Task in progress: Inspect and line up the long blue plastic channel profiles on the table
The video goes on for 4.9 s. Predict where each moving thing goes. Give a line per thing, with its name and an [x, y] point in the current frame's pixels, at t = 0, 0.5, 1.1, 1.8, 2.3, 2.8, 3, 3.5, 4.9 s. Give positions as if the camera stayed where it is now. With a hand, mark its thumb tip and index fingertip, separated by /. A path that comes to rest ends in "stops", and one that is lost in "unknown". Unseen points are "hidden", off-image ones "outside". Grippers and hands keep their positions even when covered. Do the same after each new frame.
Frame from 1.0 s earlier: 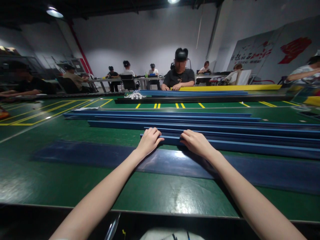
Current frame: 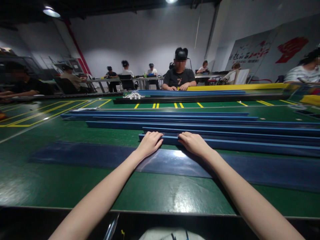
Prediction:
long blue plastic channel: [229, 141] [239, 143] [247, 143] [241, 142] [234, 142] [224, 143] [223, 143] [217, 140] [202, 138]
left hand: [163, 140]/[163, 137] [169, 139]/[165, 139] [183, 141]/[178, 140] [170, 138]/[166, 139] [168, 139]/[164, 135] [176, 143]/[175, 130] [174, 142]/[174, 129] [161, 140]/[161, 127] [159, 136]/[161, 125]
right hand: [180, 140]/[180, 141] [181, 140]/[180, 141] [187, 138]/[192, 141] [190, 138]/[192, 134] [195, 140]/[197, 132] [180, 142]/[182, 134] [183, 142]/[183, 132] [194, 139]/[196, 130] [192, 137]/[191, 129]

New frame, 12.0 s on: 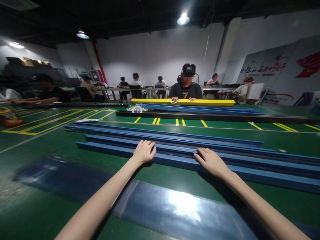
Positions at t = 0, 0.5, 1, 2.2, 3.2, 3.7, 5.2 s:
long blue plastic channel: [187, 160] [188, 152] stops
long blue plastic channel: [156, 135] [156, 135] [156, 135] [156, 131] [158, 137] [147, 152] [143, 155]
left hand: [155, 148]/[155, 146] [155, 142]/[156, 140] [157, 140]/[157, 138] [168, 130]/[165, 129] [157, 140]/[153, 139] [151, 161]/[147, 160] [199, 166]/[191, 162]
right hand: [195, 154]/[196, 153] [192, 147]/[193, 146] [192, 144]/[193, 143] [186, 130]/[191, 133] [193, 139]/[200, 144] [185, 166]/[191, 170] [215, 166]/[218, 168]

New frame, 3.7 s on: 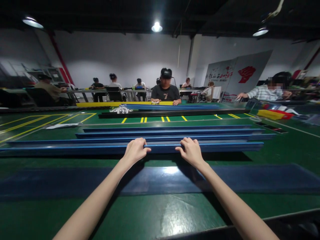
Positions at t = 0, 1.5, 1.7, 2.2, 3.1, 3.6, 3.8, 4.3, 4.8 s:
long blue plastic channel: [140, 147] [140, 151] [139, 152] [128, 152] [118, 152] [119, 151] stops
left hand: [149, 148]/[145, 148] [185, 146]/[179, 146] [181, 145]/[176, 146] [160, 143]/[158, 146] [170, 144]/[167, 146] [170, 144]/[167, 146] [170, 144]/[167, 145] [172, 146]/[169, 146] [180, 169]/[179, 166]
right hand: [176, 146]/[181, 148] [196, 143]/[197, 146] [194, 145]/[194, 145] [194, 152]/[195, 142] [176, 154]/[178, 144] [190, 151]/[190, 144] [190, 150]/[190, 144] [191, 154]/[191, 144] [191, 154]/[191, 144]

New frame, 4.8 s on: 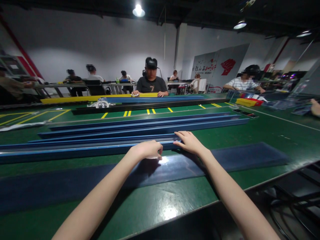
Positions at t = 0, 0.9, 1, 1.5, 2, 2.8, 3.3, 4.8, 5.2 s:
long clear plastic strip: [149, 171] [148, 171] [148, 171] [145, 145] [143, 136] [145, 140] [141, 141] [136, 141] [136, 142]
left hand: [161, 158]/[161, 156] [157, 160]/[158, 158] [157, 158]/[158, 158] [155, 144]/[157, 146] [158, 132]/[157, 134] [163, 141]/[163, 136] [161, 140]/[158, 134] stops
right hand: [174, 143]/[174, 133] [173, 142]/[174, 133] [173, 143]/[174, 133] [177, 134]/[176, 135] [173, 138]/[169, 133] [175, 137]/[174, 132] [183, 135]/[181, 132] [175, 137]/[174, 134] [181, 136]/[181, 135]

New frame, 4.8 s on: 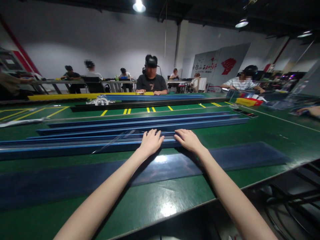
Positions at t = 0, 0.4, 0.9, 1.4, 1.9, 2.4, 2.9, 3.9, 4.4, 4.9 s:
left hand: [163, 137]/[161, 132] [162, 137]/[160, 132] [165, 139]/[166, 134] [165, 136]/[161, 136] [166, 136]/[161, 137] [169, 140]/[167, 136] [165, 136]/[158, 137] [165, 137]/[162, 136] [160, 131]/[154, 135] [165, 137]/[164, 134]
right hand: [175, 136]/[175, 132] [182, 134]/[181, 133] [175, 135]/[175, 135] [182, 137]/[177, 134] [186, 134]/[183, 134] [181, 138]/[177, 136] [184, 136]/[179, 135] [180, 133]/[179, 134] [182, 134]/[180, 134] [181, 136]/[177, 133]

